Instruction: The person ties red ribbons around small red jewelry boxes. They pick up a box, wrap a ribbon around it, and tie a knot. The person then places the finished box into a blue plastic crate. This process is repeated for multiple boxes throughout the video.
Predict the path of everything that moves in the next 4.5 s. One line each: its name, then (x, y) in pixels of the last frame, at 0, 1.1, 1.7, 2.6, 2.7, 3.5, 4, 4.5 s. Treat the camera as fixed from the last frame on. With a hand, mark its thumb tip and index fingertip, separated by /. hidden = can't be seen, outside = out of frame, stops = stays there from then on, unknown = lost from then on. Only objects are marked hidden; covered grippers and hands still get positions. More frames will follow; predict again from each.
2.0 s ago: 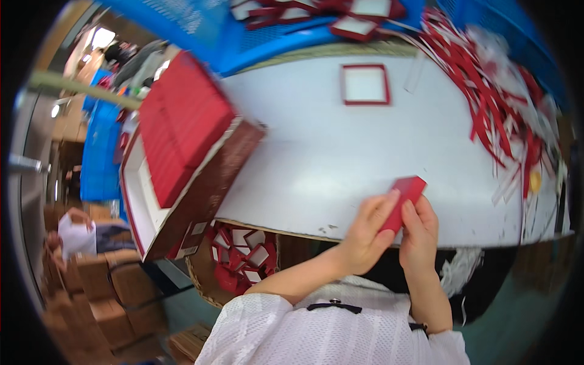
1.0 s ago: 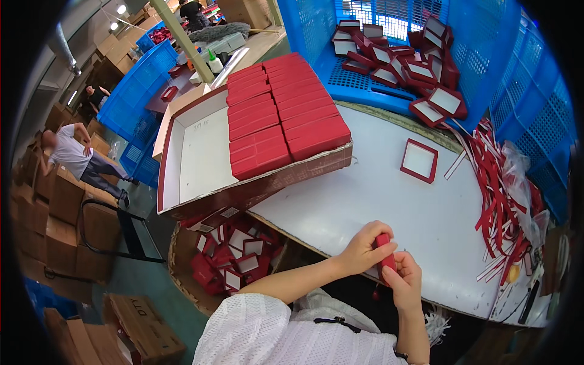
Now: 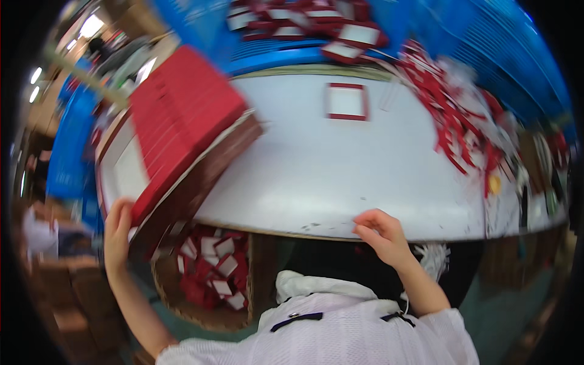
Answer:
red jewelry box lid: (141, 208) (195, 186) hidden hidden hidden hidden hidden hidden
red jewelry box lid: (347, 101) (347, 101) (347, 101) (347, 101) (347, 101) (397, 172) (395, 210) (404, 196)
red adhesive ribbon strip: hidden (391, 179) (396, 214) (377, 237) (402, 241) (443, 228) (431, 228) (454, 226)
left hand: (127, 207)/(134, 205) (384, 186)/(383, 185) (389, 217)/(391, 218) (365, 222)/(371, 222) (400, 235)/(405, 237) (380, 178)/(383, 177) (379, 238)/(386, 223) (388, 202)/(392, 204)
right hand: (359, 228)/(358, 222) (392, 179)/(397, 185) (401, 228)/(409, 217) (467, 254)/(473, 248) (442, 253)/(450, 243) (435, 229)/(433, 221) (410, 229)/(421, 223) (434, 226)/(443, 222)

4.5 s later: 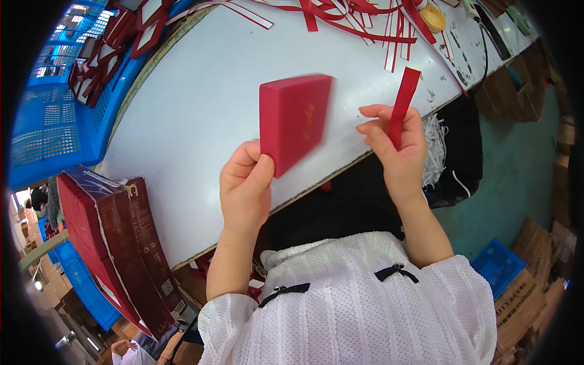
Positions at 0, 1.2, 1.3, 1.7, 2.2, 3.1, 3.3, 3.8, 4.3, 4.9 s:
red jewelry box lid: (294, 122) (291, 151) (292, 154) (291, 156) (279, 157) (245, 160) (257, 166) (272, 136) (257, 139) (280, 151)
red adhesive ribbon strip: (401, 111) (320, 176) (320, 175) (319, 180) (313, 178) (285, 177) (276, 181) (298, 158) (298, 168) (293, 170)
left hand: (263, 156)/(273, 153) (251, 155)/(277, 135) (250, 158)/(282, 138) (273, 173)/(283, 145) (279, 168)/(278, 150) (196, 183)/(208, 162) (195, 183)/(210, 168) (260, 151)/(272, 126) (229, 151)/(243, 131) (216, 159)/(238, 143)
right hand: (369, 131)/(380, 115) (341, 181)/(351, 183) (342, 183)/(354, 187) (344, 190)/(359, 195) (343, 182)/(349, 191) (338, 152)/(328, 139) (331, 150)/(318, 138) (320, 161)/(320, 150) (351, 164)/(352, 148) (347, 154)/(336, 141)

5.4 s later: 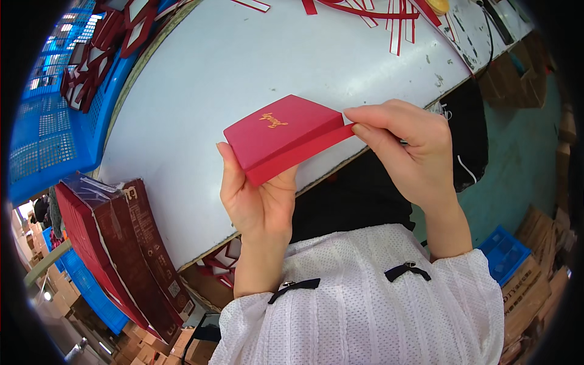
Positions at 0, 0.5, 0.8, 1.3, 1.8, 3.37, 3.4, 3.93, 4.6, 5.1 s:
red jewelry box lid: (283, 135) (276, 140) (295, 138) (309, 167) (343, 109) (332, 157) (332, 158) (349, 156) (368, 149) (258, 155)
red adhesive ribbon strip: (303, 153) (326, 138) (350, 169) (340, 171) (316, 102) (321, 217) (321, 218) (328, 184) (373, 149) (223, 117)
left hand: (216, 146)/(242, 134) (211, 163)/(234, 140) (249, 140)/(283, 124) (276, 150)/(305, 135) (347, 150)/(302, 71) (268, 99)/(372, 83) (271, 99)/(373, 84) (260, 118)/(349, 82) (393, 198)/(352, 103) (222, 193)/(184, 162)
right hand: (364, 128)/(355, 114) (372, 119)/(365, 90) (372, 136)/(376, 111) (363, 124)/(407, 57) (343, 159)/(359, 161) (380, 238)/(389, 203) (378, 243)/(387, 208) (393, 140)/(386, 103) (360, 110)/(359, 98) (282, 115)/(258, 119)

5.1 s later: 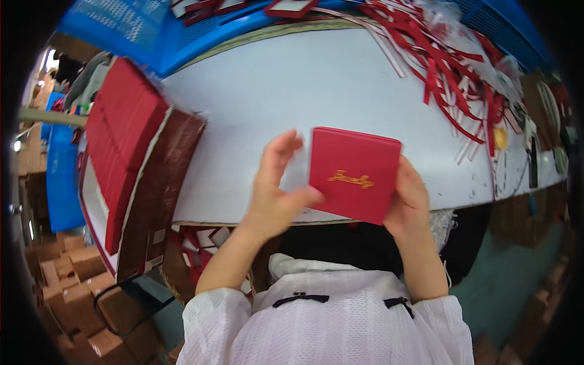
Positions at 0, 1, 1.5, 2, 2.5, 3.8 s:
red jewelry box lid: (354, 175) (285, 200) (72, 217) (116, 234) (86, 187) hidden
red adhesive ribbon strip: (358, 134) (286, 179) (70, 224) (119, 235) hidden hidden
left hand: (324, 184)/(297, 139) (311, 236)/(307, 223) (72, 245)/(77, 236) (100, 220)/(109, 223) (132, 72)/(131, 53) outside
right hand: (399, 164)/(379, 154) (300, 185)/(291, 173) (287, 195)/(278, 178) (328, 176)/(321, 176) (340, 153)/(338, 149) outside

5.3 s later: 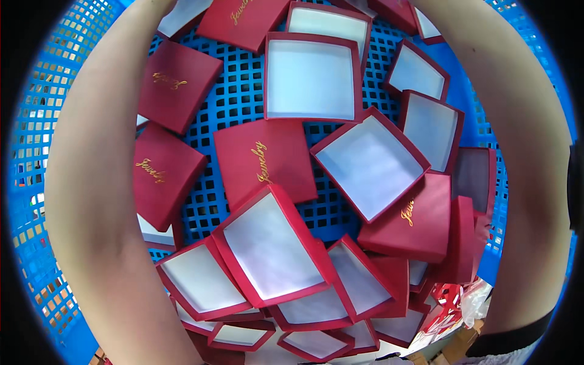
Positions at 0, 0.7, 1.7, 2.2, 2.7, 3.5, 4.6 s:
red jewelry box lid: hidden (181, 113) (181, 113) (181, 113) (200, 97) hidden hidden
left hand: outside (276, 266)/(317, 196) (342, 195)/(317, 172) outside (177, 121)/(160, 106) (331, 359)/(357, 340) (392, 338)/(394, 333)
right hand: outside (388, 218)/(388, 185) (411, 76)/(407, 71) (424, 157)/(423, 144) (355, 121)/(345, 51) (427, 346)/(436, 284) (393, 348)/(394, 347)

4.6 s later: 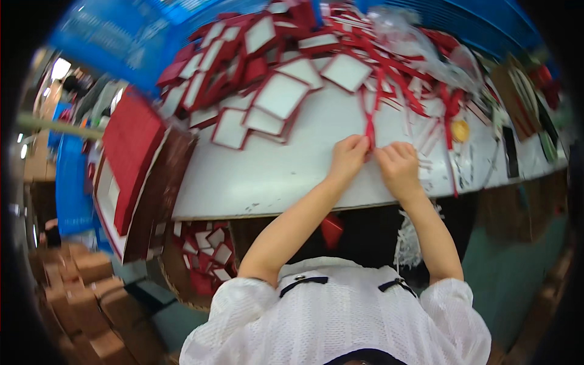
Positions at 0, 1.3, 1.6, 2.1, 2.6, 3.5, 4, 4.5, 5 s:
red jewelry box lid: (280, 95) (280, 95) (280, 95) (280, 95) (280, 95) (280, 88) (344, 185) (316, 173) (315, 181)
red adhesive ribbon strip: (370, 135) (350, 213) (358, 206) (362, 215) (280, 214) (430, 246) (401, 183) (344, 207) (342, 217)
left hand: (366, 139)/(372, 143) (357, 220)/(352, 206) (350, 205)/(354, 209) (357, 213)/(359, 215) (197, 203)/(200, 197) (291, 109)/(282, 98) (300, 198)/(325, 178) (303, 187)/(323, 174) (304, 199)/(325, 192)
right hand: (380, 160)/(381, 157) (362, 201)/(366, 186) (365, 216)/(376, 190) (373, 216)/(375, 214) (444, 233)/(442, 228) (423, 256)/(420, 263) (383, 183)/(396, 171) (355, 234)/(364, 236) (358, 238)/(365, 242)

